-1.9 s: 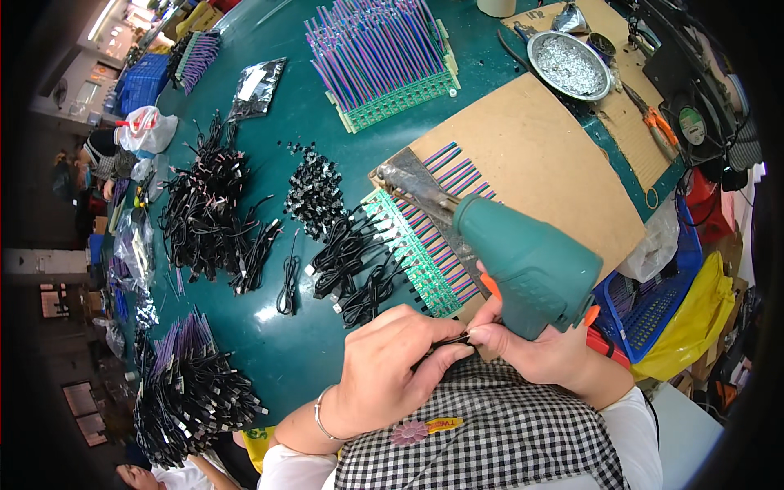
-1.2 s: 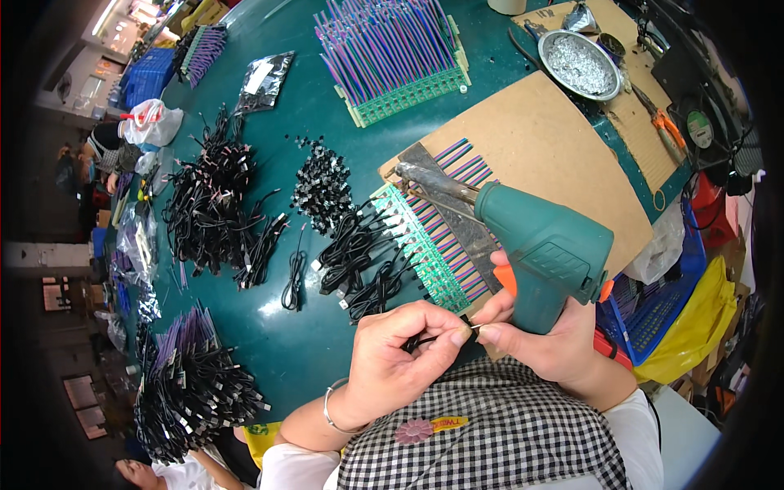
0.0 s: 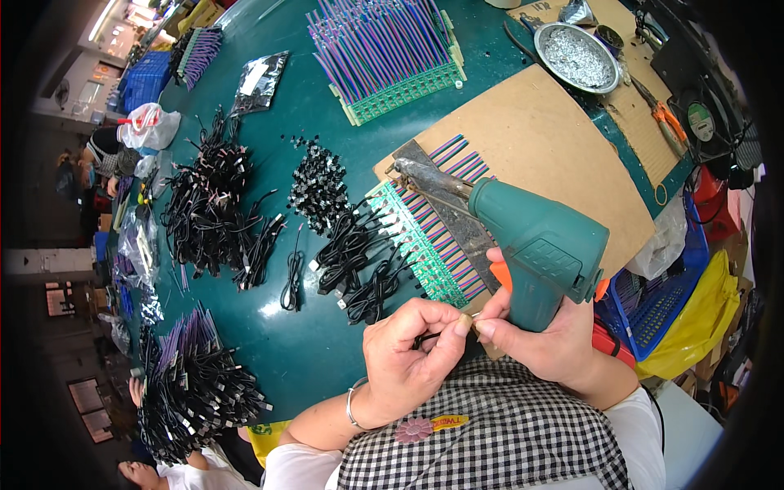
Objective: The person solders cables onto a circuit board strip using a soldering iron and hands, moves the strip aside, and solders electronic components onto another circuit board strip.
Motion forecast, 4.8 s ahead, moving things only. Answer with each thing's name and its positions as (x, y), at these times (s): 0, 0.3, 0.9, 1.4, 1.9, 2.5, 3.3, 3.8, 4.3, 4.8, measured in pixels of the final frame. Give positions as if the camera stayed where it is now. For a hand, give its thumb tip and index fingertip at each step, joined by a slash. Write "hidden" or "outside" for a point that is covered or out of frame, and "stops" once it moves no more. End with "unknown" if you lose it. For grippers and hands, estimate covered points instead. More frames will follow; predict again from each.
green soldering gun: (522, 230) (562, 256) (581, 294) (595, 281) (599, 281) (593, 296) (592, 288) (595, 280) (703, 201) (685, 135)
bundled black USB cable: (426, 338) (399, 304) (399, 278) (400, 276) (399, 277) (403, 281) (398, 274) (397, 274) (395, 276) (375, 288)
left hand: (464, 319)/(456, 319) (426, 285)/(420, 289) (417, 269)/(412, 275) (420, 269)/(414, 275) (420, 267)/(414, 274) (423, 274)/(415, 277) (422, 275)/(413, 276) (423, 274)/(412, 277) (419, 275)/(409, 280) (392, 300)/(377, 273)
right hand: (487, 323)/(492, 315) (518, 341)/(526, 274) (561, 361)/(569, 316) (568, 352)/(576, 305) (575, 351)/(581, 294) (574, 358)/(581, 309) (572, 355)/(577, 308) (571, 350)/(576, 297) (678, 266)/(670, 205) (659, 173)/(663, 143)

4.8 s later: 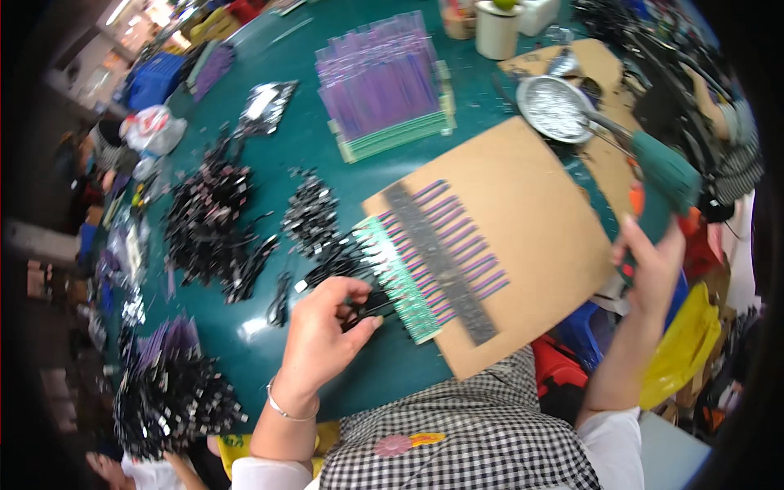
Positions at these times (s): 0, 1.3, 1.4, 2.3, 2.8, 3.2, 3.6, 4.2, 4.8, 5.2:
green soldering gun: (657, 181) (476, 271) (489, 272) (476, 273) (484, 264) (510, 256) (486, 264) (539, 272) (563, 331) (554, 334)
bundled black USB cable: (281, 300) (407, 364) (400, 366) (398, 359) (437, 357) (430, 355) (408, 365) (390, 331) (395, 314) (396, 315)
left hand: (375, 322)/(364, 296) (427, 355)/(416, 357) (428, 356)/(418, 357) (423, 351)/(424, 348) (428, 359)/(427, 354) (417, 354)/(413, 354) (429, 357)/(424, 354) (409, 316)/(405, 316) (409, 304)/(402, 308) (408, 303)/(403, 306)
right hand: (628, 217)/(636, 190) (446, 350)/(451, 335) (451, 349)/(452, 337) (453, 345)/(452, 339) (452, 343)/(452, 312) (471, 333)/(481, 277) (458, 345)/(456, 317) (497, 350)/(519, 284) (540, 392)/(542, 350) (534, 388)/(541, 354)

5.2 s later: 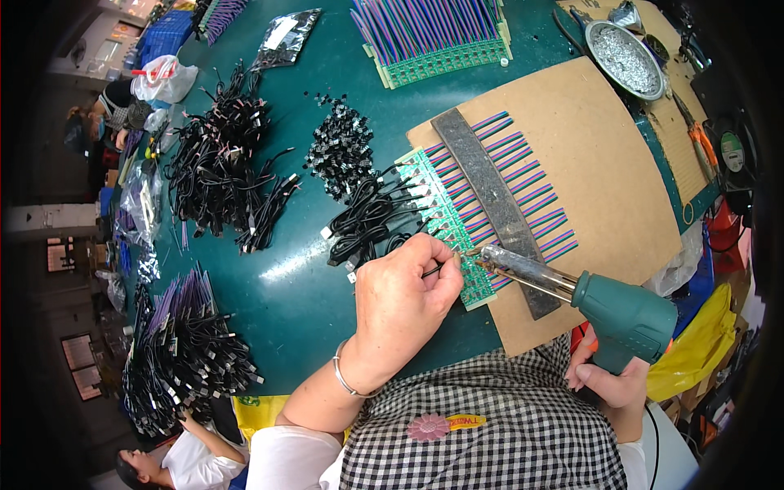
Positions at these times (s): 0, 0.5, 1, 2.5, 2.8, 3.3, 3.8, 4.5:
green soldering gun: (608, 310) (630, 297) (621, 311) (640, 294) (655, 290) (660, 276) (656, 271) (648, 268)
bundled black USB cable: (431, 271) (432, 269) (426, 260) (439, 255) (437, 270) (402, 304) stops
bundled black USB cable: hidden hidden hidden hidden hidden hidden (283, 217) (303, 299)
left hand: (449, 259)/(443, 263) (451, 260)/(442, 265) (450, 262)/(441, 264) (445, 257)/(442, 257) (435, 284)/(440, 263) (315, 255)/(303, 240) (281, 219)/(273, 212) (293, 271)/(283, 266)
right hand: (579, 370)/(590, 331) (599, 362)/(611, 306) (596, 371)/(603, 323) (606, 365)/(616, 306) (620, 360)/(636, 293) (625, 349)/(638, 288) (620, 347)/(637, 276) (611, 348)/(625, 277)

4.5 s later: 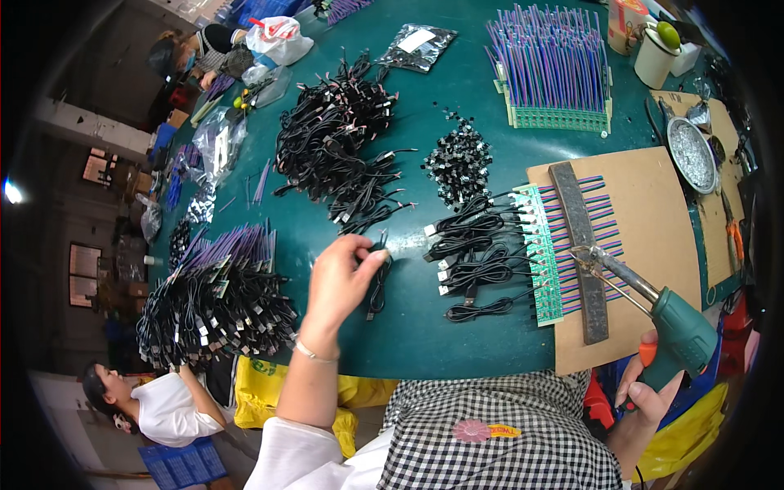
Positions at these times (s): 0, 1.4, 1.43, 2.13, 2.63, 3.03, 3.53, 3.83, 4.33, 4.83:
green soldering gun: (674, 325) (597, 313) (592, 312) (654, 365) (637, 367) (659, 358) (650, 370) (643, 373) (635, 374) (654, 366)
bundled black USB cable: (377, 284) (510, 367) (511, 364) (510, 299) stops
left hand: (377, 256)/(369, 248) (538, 367)/(545, 366) (539, 366)/(547, 365) (529, 290)/(522, 298) (529, 292)/(523, 300) (530, 292)/(523, 298) stops
right hand: (634, 385)/(655, 331) (565, 374)/(579, 347) (564, 376)/(582, 339) (624, 407)/(641, 368) (603, 410)/(616, 381) (622, 402)/(640, 361) (618, 411)/(634, 371) (608, 416)/(626, 379) (600, 416)/(621, 381) (616, 411)/(633, 368)

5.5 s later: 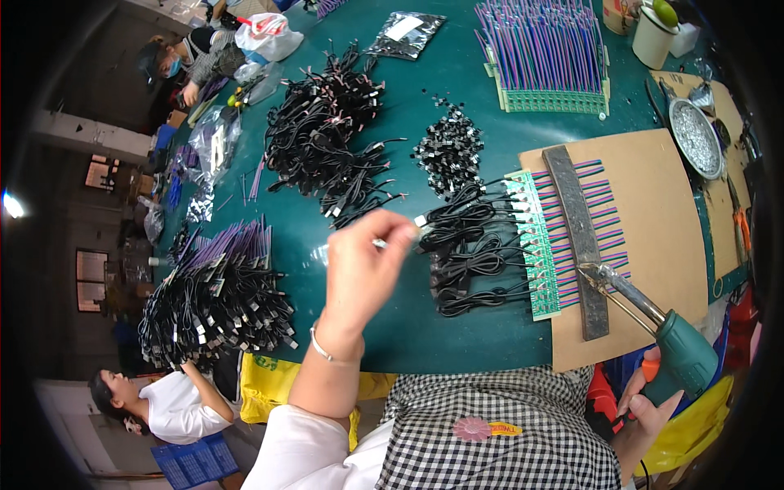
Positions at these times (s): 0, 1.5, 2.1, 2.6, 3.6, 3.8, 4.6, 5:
green soldering gun: (677, 347) (649, 372) (642, 368) (662, 364) (660, 371) (653, 374) (637, 378) (661, 368)
left hand: (408, 230)/(407, 232) (526, 294)/(520, 294) (524, 291)/(520, 293) (524, 294)/(524, 294) (527, 302)/(529, 299) (524, 300)/(528, 296) stops
right hand: (639, 393)/(659, 346) (614, 417)/(633, 375) (606, 411)/(628, 371) (620, 411)/(645, 363) (622, 415)/(645, 366) (618, 415)/(639, 374) (603, 421)/(626, 376) (624, 409)/(642, 365)

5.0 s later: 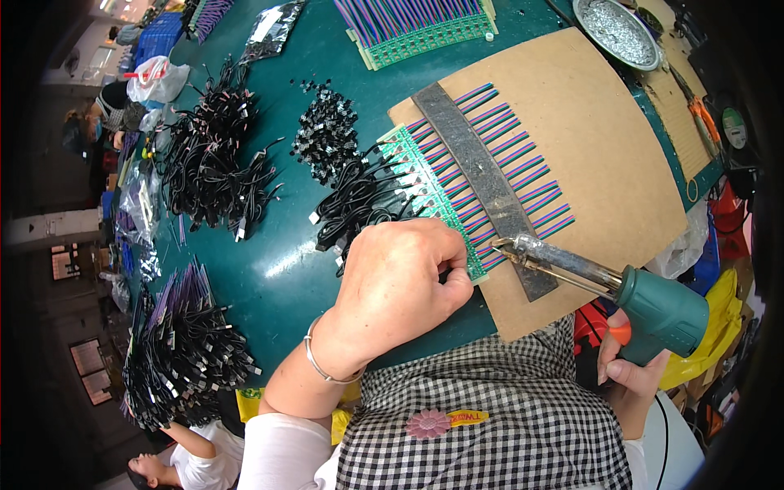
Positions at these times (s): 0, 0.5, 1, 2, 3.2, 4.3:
green soldering gun: (647, 306) (650, 308) (660, 294) (660, 277) (598, 254) (594, 241)
bundled black USB cable: (443, 274) (440, 277) (417, 279) (396, 290) stops
bundled black USB cable: hidden hidden hidden (199, 199) (461, 349) (470, 360)
left hand: (445, 269)/(448, 266) (450, 270)/(452, 266) (406, 294)/(411, 289) (187, 187)/(188, 181) (497, 348)/(497, 344) (505, 335)/(492, 337)
right hand: (611, 363)/(622, 306) (612, 370)/(624, 311) (625, 355)/(633, 297) (628, 340)/(641, 276) (531, 337)/(555, 267) (527, 336)/(555, 252)

